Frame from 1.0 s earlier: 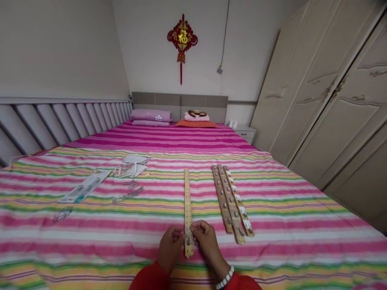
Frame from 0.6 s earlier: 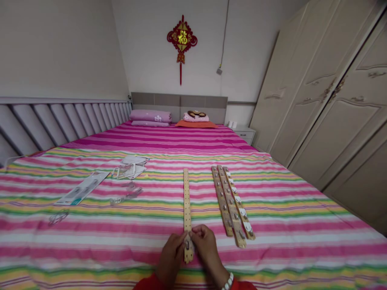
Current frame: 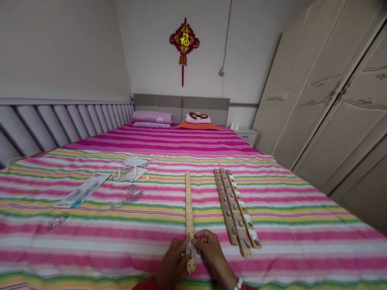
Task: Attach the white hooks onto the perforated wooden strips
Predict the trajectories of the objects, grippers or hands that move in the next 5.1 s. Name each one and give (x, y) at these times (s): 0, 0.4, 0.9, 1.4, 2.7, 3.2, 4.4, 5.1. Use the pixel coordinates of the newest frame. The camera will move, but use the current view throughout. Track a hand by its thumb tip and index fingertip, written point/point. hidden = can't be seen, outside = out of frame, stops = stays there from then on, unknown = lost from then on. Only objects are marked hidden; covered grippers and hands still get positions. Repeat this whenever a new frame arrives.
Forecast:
clear adhesive hook: (116, 205) (116, 205) (117, 204) (121, 207) (193, 246) (191, 225) stops
left hand: (189, 254)/(192, 235) (189, 256)/(191, 234) (114, 201)/(110, 201) (123, 206)/(121, 207) (187, 240)/(190, 231) (191, 223)/(187, 222) (187, 225)/(187, 220) (188, 227)/(192, 217)
right hand: (193, 239)/(197, 238) (194, 228)/(200, 240) (198, 227)/(201, 241) (198, 227)/(202, 240) (198, 245)/(197, 239) (194, 223)/(195, 221) (193, 222)/(194, 221) (194, 225)/(186, 217)

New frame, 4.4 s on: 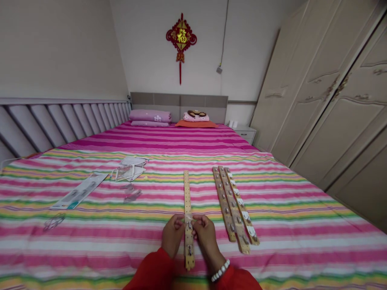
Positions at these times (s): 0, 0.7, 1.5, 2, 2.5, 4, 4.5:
clear adhesive hook: hidden hidden hidden hidden hidden (129, 196) (133, 205)
left hand: (186, 223)/(185, 219) (187, 225)/(191, 216) (185, 227)/(183, 217) (189, 250)/(186, 242) (188, 248)/(187, 237) (126, 199)/(128, 196) (134, 205)/(131, 208)
right hand: (191, 220)/(193, 220) (192, 223)/(184, 215) (197, 228)/(197, 228) (191, 236)/(194, 238) (192, 235)/(193, 236) (198, 228)/(200, 235) (199, 228)/(200, 235)

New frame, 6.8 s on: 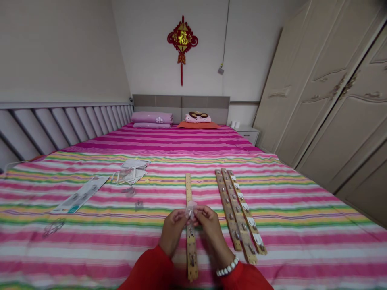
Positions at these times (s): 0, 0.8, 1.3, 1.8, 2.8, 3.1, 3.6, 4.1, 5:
clear adhesive hook: (139, 205) (139, 205) (139, 205) (139, 205) (137, 207) (141, 207) (168, 206) (187, 213) (190, 195)
left hand: (191, 213)/(189, 213) (187, 207)/(186, 209) (188, 209)/(186, 209) (188, 211)/(191, 206) (144, 203)/(136, 204) (144, 206)/(137, 203) (166, 208)/(161, 193) (187, 220)/(189, 200) (189, 192)/(186, 193)
right hand: (193, 210)/(193, 210) (193, 207)/(191, 205) (193, 207)/(191, 207) (193, 211)/(188, 204) (197, 207)/(195, 202) (197, 207)/(195, 203) (198, 205)/(196, 205) (190, 210)/(190, 211) (192, 194)/(192, 194)

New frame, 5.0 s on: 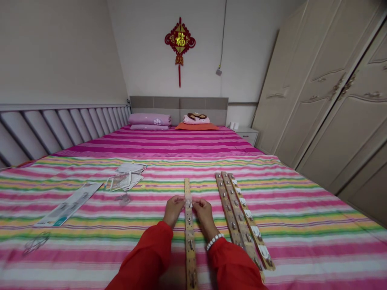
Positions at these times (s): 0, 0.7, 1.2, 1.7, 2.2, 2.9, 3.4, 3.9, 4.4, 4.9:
perforated light wooden strip: (190, 228) (190, 228) (190, 228) (190, 228) (189, 230) (184, 242) stops
clear adhesive hook: (189, 204) (188, 204) (188, 203) (188, 204) (183, 224) stops
clear adhesive hook: hidden hidden hidden hidden hidden hidden hidden (126, 201) (158, 218) (179, 224)
clear adhesive hook: hidden hidden hidden hidden hidden hidden hidden (128, 199) (146, 207) (146, 207)
clear adhesive hook: hidden hidden hidden hidden hidden hidden hidden (125, 198) (135, 204) (135, 204)
left hand: (188, 199)/(185, 200) (188, 201)/(185, 201) (187, 202)/(187, 198) (188, 203)/(190, 202) (189, 206)/(187, 212) (181, 221)/(183, 224) unknown
right hand: (191, 202)/(191, 201) (190, 202)/(190, 202) (191, 203)/(188, 197) (190, 202)/(187, 196) (189, 205)/(185, 209) (186, 222)/(181, 232) (189, 222)/(185, 226) (189, 222)/(185, 224) (189, 222)/(187, 223) (190, 219)/(188, 227)

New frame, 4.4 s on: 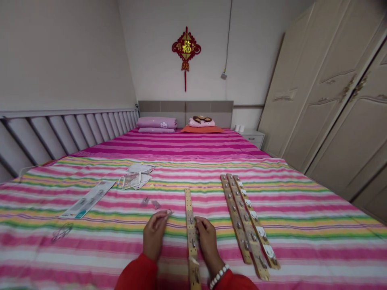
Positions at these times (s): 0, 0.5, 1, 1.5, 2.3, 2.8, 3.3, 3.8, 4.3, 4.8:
clear adhesive hook: (167, 213) (188, 220) (193, 235) (190, 210) (189, 206) (189, 206) (189, 207) (190, 207) (191, 211) (191, 211)
left hand: (167, 216)/(166, 216) (181, 232)/(187, 232) (188, 235)/(186, 236) (188, 207)/(186, 207) (188, 203)/(186, 202) (187, 203)/(185, 202) (187, 205)/(191, 203) unknown
right hand: (196, 219)/(194, 220) (197, 216)/(195, 223) (196, 231)/(194, 227) (194, 207)/(194, 204) (192, 204)/(190, 202) (191, 206)/(190, 202) (192, 207)/(187, 201) (190, 204)/(187, 200) (191, 208)/(188, 203) (195, 208)/(195, 202)

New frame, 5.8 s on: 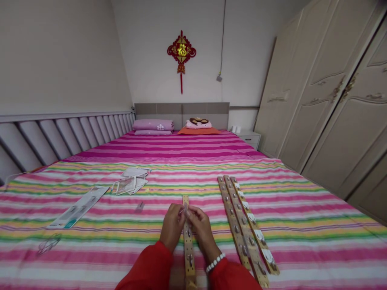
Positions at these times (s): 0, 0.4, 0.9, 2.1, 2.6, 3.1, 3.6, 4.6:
clear adhesive hook: (185, 209) (188, 211) (186, 206) (186, 206) (186, 201) (186, 203) stops
left hand: (183, 212)/(186, 211) (189, 212)/(188, 210) (183, 209)/(183, 201) (184, 207)/(184, 206) (185, 200)/(182, 200) (185, 201)/(183, 202) (185, 202)/(183, 203) (186, 204)/(189, 201)
right hand: (188, 213)/(188, 208) (187, 213)/(189, 208) (190, 208)/(190, 202) (189, 203)/(189, 202) (189, 198)/(189, 196) (188, 202)/(185, 197) (188, 203)/(186, 198) (188, 204)/(183, 201)

